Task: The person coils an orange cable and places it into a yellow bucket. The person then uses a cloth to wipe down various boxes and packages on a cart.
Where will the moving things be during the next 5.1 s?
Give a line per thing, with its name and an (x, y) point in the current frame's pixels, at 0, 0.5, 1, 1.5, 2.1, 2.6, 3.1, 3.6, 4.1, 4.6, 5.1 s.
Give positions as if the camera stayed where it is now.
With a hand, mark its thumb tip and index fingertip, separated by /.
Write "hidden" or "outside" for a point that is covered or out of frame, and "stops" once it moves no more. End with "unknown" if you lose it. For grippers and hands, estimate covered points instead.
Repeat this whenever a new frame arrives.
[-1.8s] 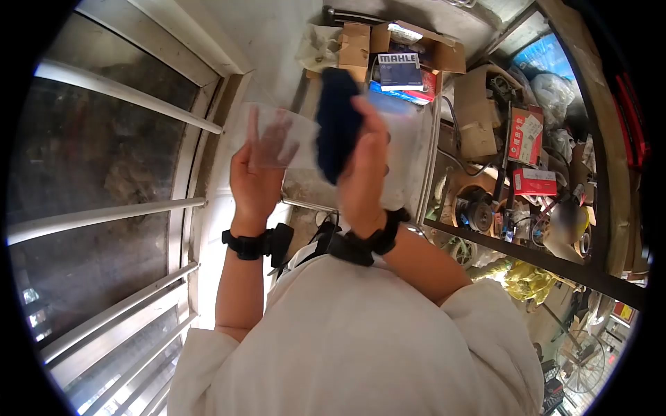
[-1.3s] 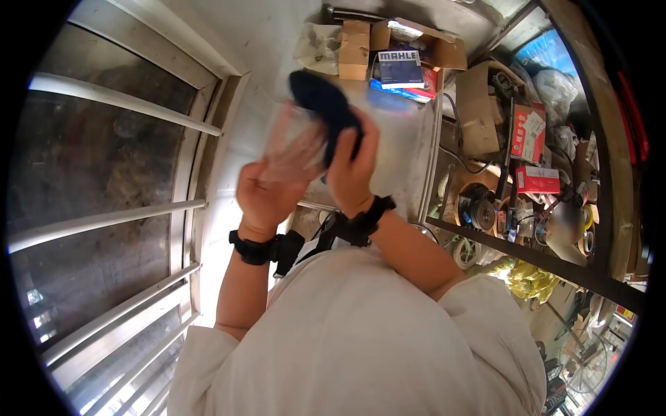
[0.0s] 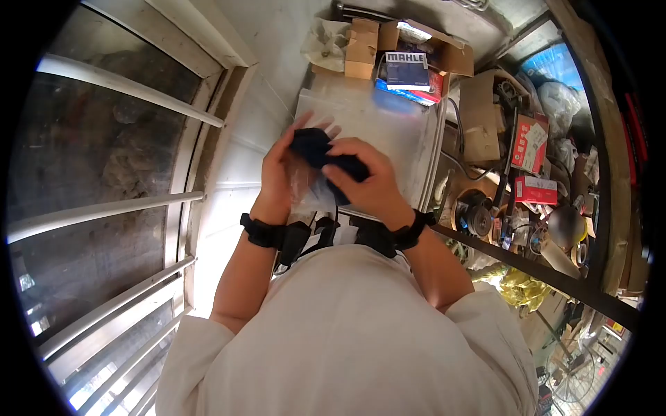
dark blue cloth: (325, 158) (349, 124) (312, 163) (331, 126) (365, 141) (355, 161) stops
clear plastic packet: (305, 177) (310, 168) (300, 125) (292, 143) (309, 131) (317, 141) (440, 129) (556, 183) (540, 187) stops
blue and white MAHLE box: (407, 70) (407, 70) (407, 70) (407, 70) (407, 70) (407, 70) (407, 70) (407, 70) (407, 70) (404, 71) (333, 118)
left hand: (296, 130)/(313, 112) (275, 125)/(321, 117) (268, 109)/(293, 103) (301, 125)/(322, 103) (302, 127)/(323, 121) (306, 127)/(332, 117) (370, 183)/(379, 168) (323, 176)/(325, 162) (330, 169)/(329, 158) (317, 180)/(317, 166) (319, 148)/(314, 143)
right hand: (329, 168)/(332, 151) (311, 142)/(305, 117) (307, 187)/(304, 173) (320, 155)/(322, 129) (339, 149)/(344, 131) (362, 150)/(366, 141) (458, 116)/(460, 112) (554, 188)/(556, 197) (531, 123)/(540, 126) (414, 86)/(416, 87) (360, 136)/(355, 140)

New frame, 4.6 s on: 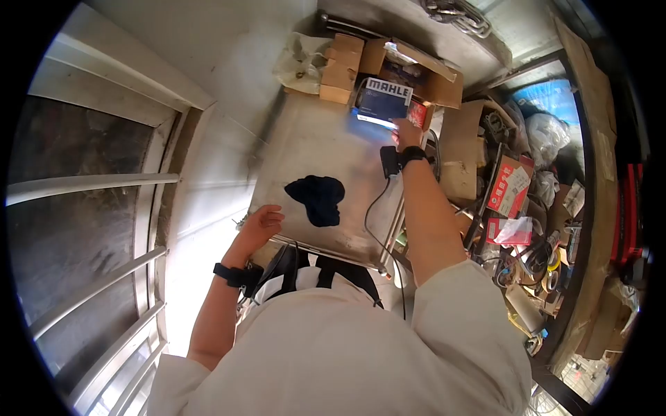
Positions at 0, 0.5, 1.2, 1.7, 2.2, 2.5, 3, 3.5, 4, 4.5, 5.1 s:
dark blue cloth: (317, 198) (317, 198) (314, 193) (288, 210) (284, 209) (282, 215) (335, 196) (269, 217) (321, 184) (291, 211) (343, 195)
blue and white MAHLE box: (384, 102) (297, 170) (255, 204) (266, 203) (278, 247) (261, 241) (274, 240) (282, 182) (271, 215) (263, 208) (257, 205)
left hand: (280, 227)/(281, 210) (281, 200)/(278, 189) (247, 218)/(246, 212) (266, 219)/(263, 200) (271, 242)/(273, 222) (271, 254)/(275, 227) (257, 251)/(261, 228) (263, 235)/(254, 204) (253, 240)/(251, 215) (247, 236)/(239, 190) (230, 237)/(234, 197)
right hand: (394, 118)/(395, 118) (326, 187)/(321, 188) (332, 184)/(341, 168) (303, 232)/(291, 217) (269, 227)/(259, 195) (285, 205)/(291, 177) (365, 165)/(343, 161) (260, 248)/(244, 231) (335, 174)/(332, 156) (308, 220)/(310, 180) (376, 184)/(349, 157)

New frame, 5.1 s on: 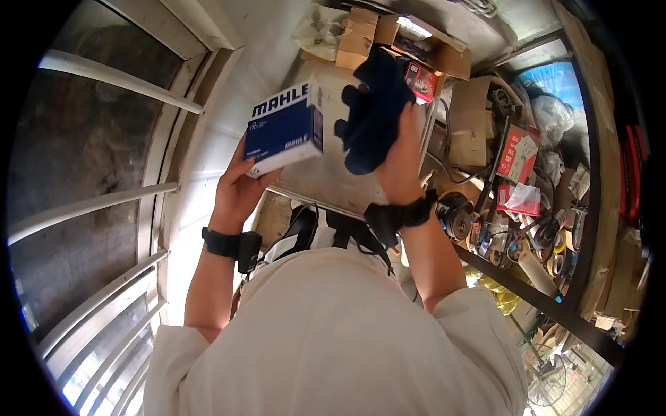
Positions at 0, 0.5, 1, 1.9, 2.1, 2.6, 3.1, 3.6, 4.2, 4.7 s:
dark blue cloth: (373, 112) (336, 118) (351, 143) (290, 141) (315, 144) (308, 141) (339, 128) (354, 167) stops
blue and white MAHLE box: (284, 129) (298, 152) (305, 137) (329, 116) (290, 165) (290, 168) (304, 138) (338, 147) (402, 138) (537, 195)
left hand: (252, 162)/(257, 130) (258, 179)/(269, 135) (272, 156)/(255, 115) (302, 167)/(302, 140) (298, 192)/(302, 157) (302, 178)/(297, 160) (292, 159)/(285, 142) (314, 170)/(336, 139) (359, 173)/(390, 145) (313, 178)/(328, 143)
right hand: (403, 102)/(377, 83) (365, 101)/(349, 91) (344, 132)/(342, 115) (286, 170)/(286, 126) (324, 120)/(336, 97) (304, 144)/(316, 122) (365, 125)/(350, 118) (368, 146)/(370, 149) (424, 153)/(424, 145) (529, 199)/(526, 205)

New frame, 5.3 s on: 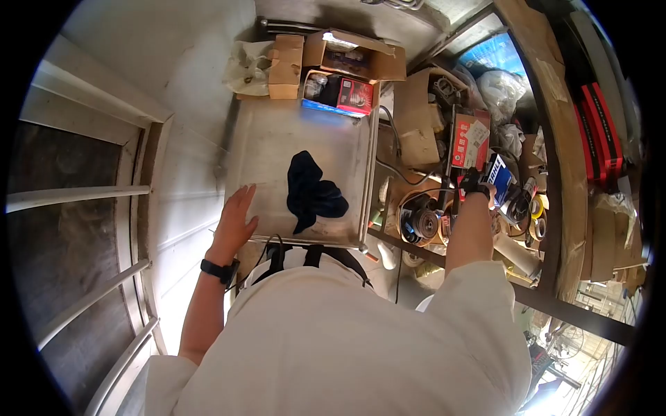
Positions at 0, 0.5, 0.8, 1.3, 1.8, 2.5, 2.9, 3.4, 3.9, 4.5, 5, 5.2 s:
dark blue cloth: (312, 192) (312, 192) (312, 192) (312, 192) (312, 192) (312, 192) (304, 190) (306, 201) (250, 194) (253, 194) (291, 184) (309, 168)
red and black spark plug box: (355, 96) (355, 96) (355, 96) (334, 130) (338, 150) (318, 147) (260, 193) (242, 203) (242, 196) (242, 185) (246, 193) (242, 186)
open blue cardboard parts box: (337, 95) (337, 95) (338, 94) (327, 120) (322, 142) stops
left hand: (255, 218)/(254, 185) (260, 220)/(258, 189) (249, 231)/(242, 203) (260, 215)/(254, 187) (268, 220)/(266, 193) (266, 221)/(256, 198) (256, 198)/(250, 190) (238, 211)/(231, 204) (252, 218)/(248, 197) (243, 216)/(235, 193) (243, 214)/(234, 188) (233, 203)/(226, 177)
right hand: (490, 183)/(486, 189) (372, 101)/(377, 104) (366, 106)/(370, 108) (342, 153)/(339, 162) (338, 168)/(357, 153) (315, 169)/(335, 129) (294, 191)/(309, 160) (306, 190)/(306, 189) (243, 211)/(243, 178) (252, 222)/(251, 189) (292, 153)/(290, 145) (326, 145)/(298, 134)

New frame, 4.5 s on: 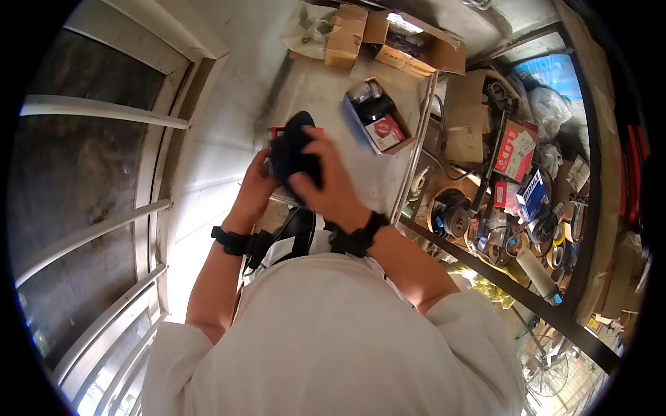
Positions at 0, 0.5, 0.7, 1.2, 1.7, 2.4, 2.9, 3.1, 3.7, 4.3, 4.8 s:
dark blue cloth: (292, 154) (331, 154) (354, 140) (317, 162) (337, 145) (299, 154) (356, 152) (323, 169) (359, 151) (339, 154) (345, 158)
red and black spark plug box: (291, 137) (295, 146) (296, 135) (283, 124) (302, 160) (317, 199) (331, 135) (329, 144) (321, 150) (288, 124) (251, 144)
left hand: (285, 171)/(279, 146) (287, 168)/(281, 140) (281, 152)/(277, 125) (274, 132)/(274, 121) (279, 161)/(297, 152) (312, 190)/(303, 156) (300, 163)/(292, 141) (305, 171)/(305, 140) (304, 176)/(293, 136) (262, 146)/(242, 120) (229, 164)/(211, 140)
right hand: (298, 176)/(304, 142) (345, 118)/(343, 111) (388, 115)/(360, 98) (326, 155)/(329, 133) (363, 125)/(337, 110) (320, 121)/(304, 116) (301, 177)/(293, 142) (294, 180)/(293, 156) (411, 109)/(384, 97) (358, 119)/(348, 115) (357, 152)/(360, 141)

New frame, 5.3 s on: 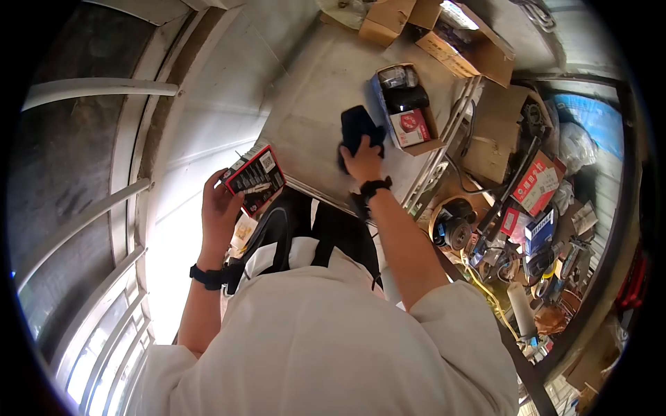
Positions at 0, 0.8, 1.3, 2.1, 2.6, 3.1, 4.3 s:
dark blue cloth: (360, 131) (369, 141) (320, 147) (472, 202) (422, 170) (472, 193) (479, 258)
red and black spark plug box: (255, 181) (264, 172) (262, 153) (344, 140) (340, 152) stops
left hand: (240, 195)/(226, 169) (256, 179)/(245, 153) (258, 164)/(248, 138) (373, 169)/(387, 145) (397, 163)/(402, 146) (471, 138)/(456, 138) (392, 137)/(396, 118)
right hand: (343, 149)/(366, 135) (353, 154)/(370, 146) (334, 151)/(331, 139) (476, 202)/(492, 200) (451, 171)/(458, 162) (500, 231)/(485, 190) (471, 239)/(484, 230)

